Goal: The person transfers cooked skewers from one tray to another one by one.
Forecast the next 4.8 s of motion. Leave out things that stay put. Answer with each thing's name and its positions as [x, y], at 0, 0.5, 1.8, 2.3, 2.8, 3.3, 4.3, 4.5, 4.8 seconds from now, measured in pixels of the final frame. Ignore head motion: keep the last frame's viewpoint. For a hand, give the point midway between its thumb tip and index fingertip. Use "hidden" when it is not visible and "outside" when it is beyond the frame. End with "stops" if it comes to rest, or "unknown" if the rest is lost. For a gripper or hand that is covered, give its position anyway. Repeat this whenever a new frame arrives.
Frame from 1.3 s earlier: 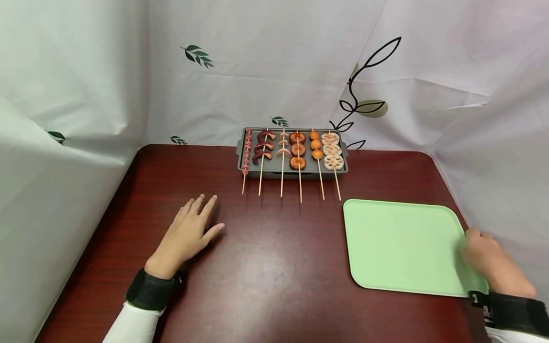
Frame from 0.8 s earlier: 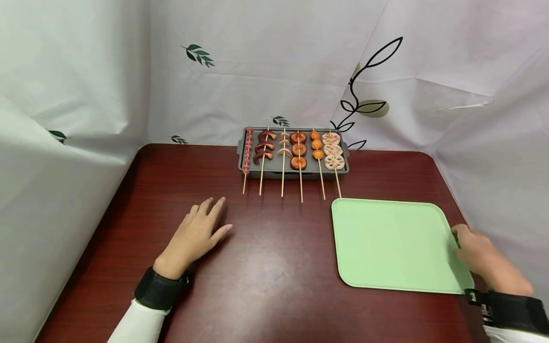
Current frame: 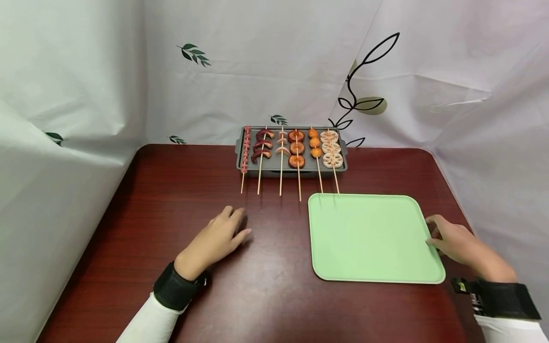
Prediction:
light green plastic tray: [372, 237] [356, 233] [326, 226] [313, 224] [304, 221] [298, 219] stops
left hand: [247, 223] [266, 229] [270, 223] [259, 217] [250, 210] [245, 209] [242, 211] stops
right hand: [434, 232] [414, 229] [380, 222] [368, 220] [359, 218] [355, 216] [353, 218] [352, 211] [344, 194]

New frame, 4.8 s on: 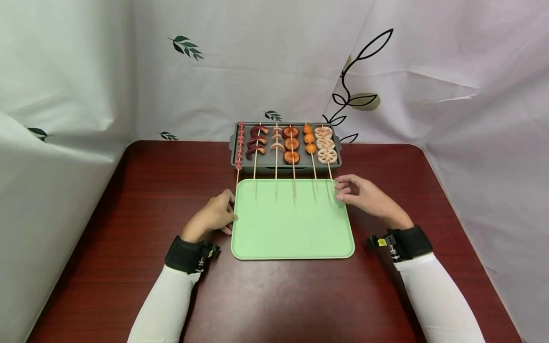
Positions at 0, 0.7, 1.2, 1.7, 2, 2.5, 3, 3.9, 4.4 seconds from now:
lotus root slice skewer: [327, 154] [327, 154] [326, 155] [330, 155] [331, 158] [333, 166] [337, 172] [346, 190] [346, 205]
right hand: [339, 190] [334, 180] [333, 180] [335, 183] [337, 187] [340, 198] [342, 207] [352, 228] [352, 244]

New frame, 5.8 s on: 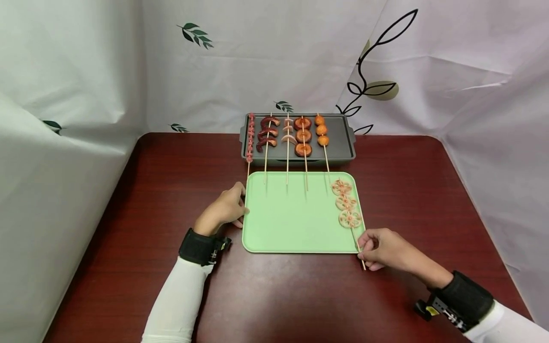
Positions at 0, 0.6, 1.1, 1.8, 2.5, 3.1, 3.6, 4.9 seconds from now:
orange ball skewer: [323, 141] [323, 141] [323, 141] [323, 141] [323, 141] [323, 141] [327, 140] [336, 172]
right hand: [362, 256] [361, 247] [353, 206] [344, 174] [334, 171] [330, 172] [332, 175] [340, 220]

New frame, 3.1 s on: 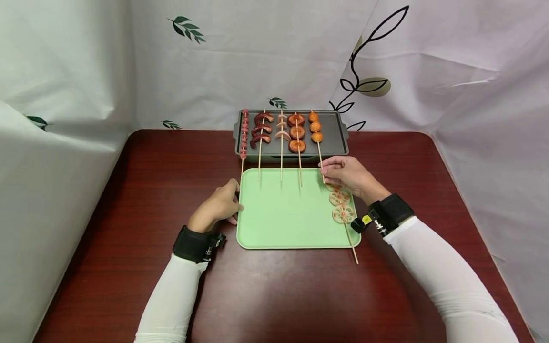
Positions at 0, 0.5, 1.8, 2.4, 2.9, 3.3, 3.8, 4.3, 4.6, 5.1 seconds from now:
orange ball skewer: [317, 137] [321, 136] [330, 168] [330, 187] [326, 199] [327, 205] [327, 208] stops
right hand: [323, 168] [326, 172] [333, 215] [336, 235] [338, 245] [339, 249] [337, 251] [337, 251] [338, 250] [337, 246]

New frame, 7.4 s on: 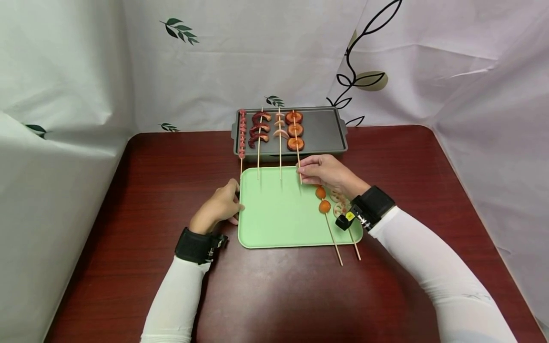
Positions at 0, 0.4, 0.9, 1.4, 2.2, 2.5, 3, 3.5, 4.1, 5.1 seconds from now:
brown mushroom cap skewer: [296, 144] [296, 144] [297, 143] [298, 142] [299, 155] [303, 163] [306, 178] [308, 192] [307, 205] [308, 210]
right hand: [301, 168] [300, 168] [302, 168] [303, 168] [305, 186] [308, 197] [313, 216] [315, 230] [316, 242] [317, 245]

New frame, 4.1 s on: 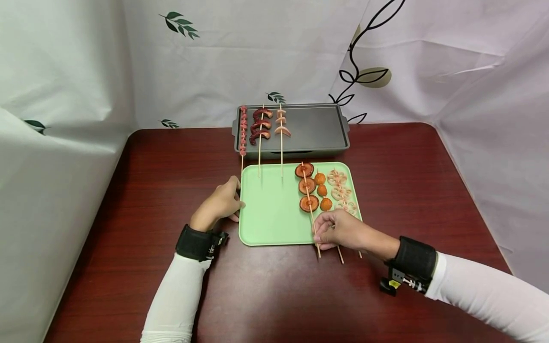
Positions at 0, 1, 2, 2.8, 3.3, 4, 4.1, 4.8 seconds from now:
right hand: [317, 241] [318, 244] [322, 228] [336, 181] [349, 176] [362, 183] [363, 187] [358, 199]

